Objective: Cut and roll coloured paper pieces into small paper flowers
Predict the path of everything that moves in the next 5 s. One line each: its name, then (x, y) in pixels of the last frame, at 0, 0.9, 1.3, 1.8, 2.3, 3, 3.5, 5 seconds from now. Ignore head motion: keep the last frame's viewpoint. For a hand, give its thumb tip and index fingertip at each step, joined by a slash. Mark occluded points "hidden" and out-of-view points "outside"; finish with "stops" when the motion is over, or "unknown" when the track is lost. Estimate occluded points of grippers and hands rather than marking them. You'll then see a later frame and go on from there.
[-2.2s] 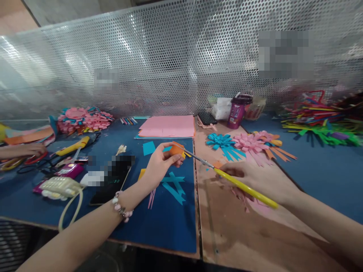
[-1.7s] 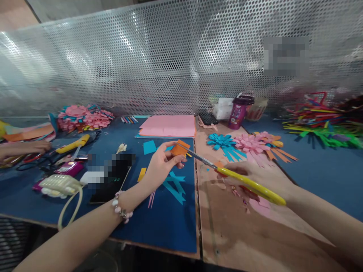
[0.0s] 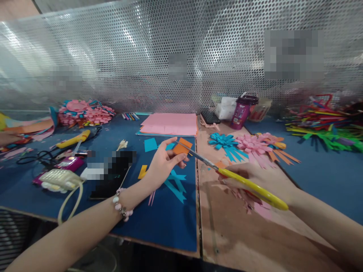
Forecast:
scissors with yellow and red handles: (226, 172) (225, 172) (225, 173) (225, 174) (224, 174) (223, 169) (224, 163) (232, 166)
small orange paper piece: (182, 147) (182, 149) (180, 149) (181, 150) (181, 150) (180, 153) (184, 156) (195, 165)
left hand: (185, 154)/(177, 139) (181, 150)/(182, 159) (182, 153)/(187, 161) (183, 152)/(188, 161) (183, 153)/(188, 161) (185, 154)/(191, 160) (192, 161)/(197, 167) (201, 173)/(201, 175)
right hand: (227, 183)/(223, 182) (223, 183)/(225, 187) (223, 183)/(224, 186) (227, 184)/(230, 192) (233, 184)/(231, 193) (225, 175)/(227, 178) (230, 160)/(239, 164) (201, 171)/(201, 171)

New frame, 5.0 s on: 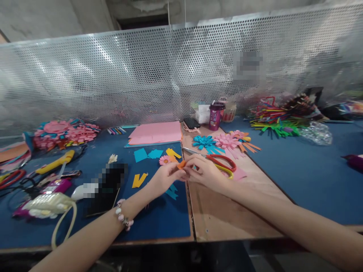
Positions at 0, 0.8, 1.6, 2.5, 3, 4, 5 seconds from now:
left hand: (186, 170)/(187, 172) (187, 171)/(189, 173) (184, 169)/(185, 166) (184, 169)/(181, 168) (182, 168)/(180, 168) (183, 169)/(181, 170) (185, 169)/(181, 179)
right hand: (187, 168)/(187, 169) (187, 168)/(187, 164) (189, 170)/(189, 172) (187, 171)/(185, 174) (186, 174)/(185, 177) (187, 173)/(188, 179) (185, 172)/(186, 181)

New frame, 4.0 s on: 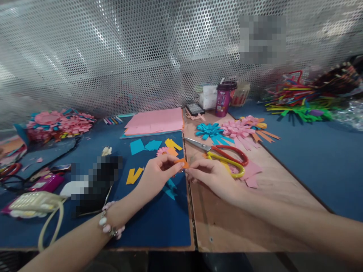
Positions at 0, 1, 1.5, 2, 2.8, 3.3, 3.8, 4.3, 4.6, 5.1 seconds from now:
scissors with yellow and red handles: (216, 153) (216, 153) (216, 153) (214, 153) (214, 146) (214, 141) (213, 140) (225, 131) (235, 141) (231, 168)
small orange paper piece: (183, 163) (183, 162) (183, 161) (175, 156) (173, 153) (171, 153) (174, 154) (174, 154) (171, 152) (174, 152)
left hand: (182, 165)/(181, 165) (184, 165)/(180, 177) (182, 162)/(181, 174) (178, 159)/(174, 169) (177, 155)/(180, 156) (178, 156)/(179, 153) (181, 160)/(181, 157) (180, 158)/(179, 155) (177, 155)/(178, 153) (180, 153)/(177, 153)
right hand: (187, 170)/(188, 177) (185, 169)/(186, 179) (186, 170)/(185, 181) (218, 155)/(222, 157) unknown

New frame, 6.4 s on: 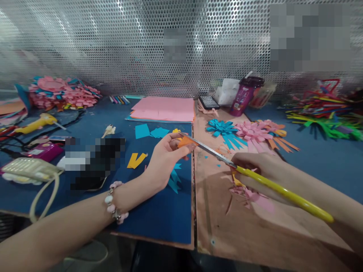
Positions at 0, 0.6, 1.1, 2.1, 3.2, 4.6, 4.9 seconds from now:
scissors with yellow and red handles: (245, 171) (245, 171) (245, 171) (244, 172) (247, 174) (252, 152) (248, 165)
small orange paper piece: (185, 144) (185, 144) (186, 143) (186, 142) (186, 146) (197, 150) (192, 141)
left hand: (194, 145)/(186, 137) (195, 146)/(187, 137) (195, 146)/(188, 137) (194, 147)/(188, 138) (196, 150)/(191, 139) (200, 154)/(201, 160) (193, 145)/(190, 146)
right hand: (235, 173)/(236, 173) (235, 175)/(235, 173) (236, 173)/(234, 173) (237, 171)/(237, 175) (235, 172)/(242, 175) (237, 153)/(242, 158) (234, 165)/(239, 165)

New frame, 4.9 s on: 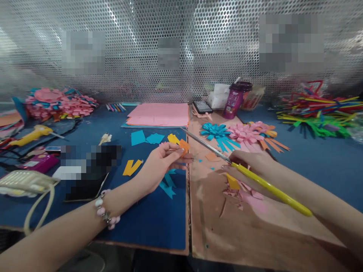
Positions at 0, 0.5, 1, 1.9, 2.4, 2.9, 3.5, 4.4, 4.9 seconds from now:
scissors with yellow and red handles: (239, 167) (237, 176) stops
right hand: (226, 167)/(231, 167) (229, 174)/(229, 174) (221, 177)/(228, 177) (222, 175)/(228, 178) stops

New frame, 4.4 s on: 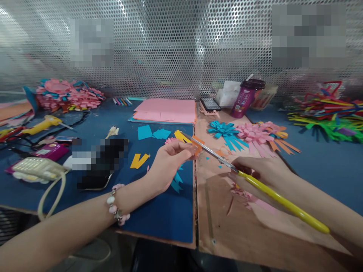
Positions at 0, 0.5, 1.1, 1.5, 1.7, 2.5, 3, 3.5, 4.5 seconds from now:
scissors with yellow and red handles: (246, 175) (246, 175) (246, 175) (246, 174) (247, 174) (246, 175) (250, 155) (243, 151) (249, 147)
small orange paper piece: (197, 147) (196, 147) (196, 147) (197, 148) (197, 148) (196, 148) (189, 143) (174, 137) (182, 144)
left hand: (196, 149)/(196, 152) (195, 149)/(194, 151) (195, 149)/(195, 150) (195, 149)/(194, 151) (196, 148)/(194, 151) (196, 149)/(193, 151) (188, 142)/(186, 145) (177, 135)/(175, 135) (184, 143)/(185, 143)
right hand: (233, 171)/(238, 177) (234, 171)/(237, 177) (235, 170)/(238, 176) (233, 171)/(236, 174) (232, 171)/(236, 174) (232, 172)/(238, 176) (250, 150)/(254, 154) (244, 150)/(249, 149) unknown

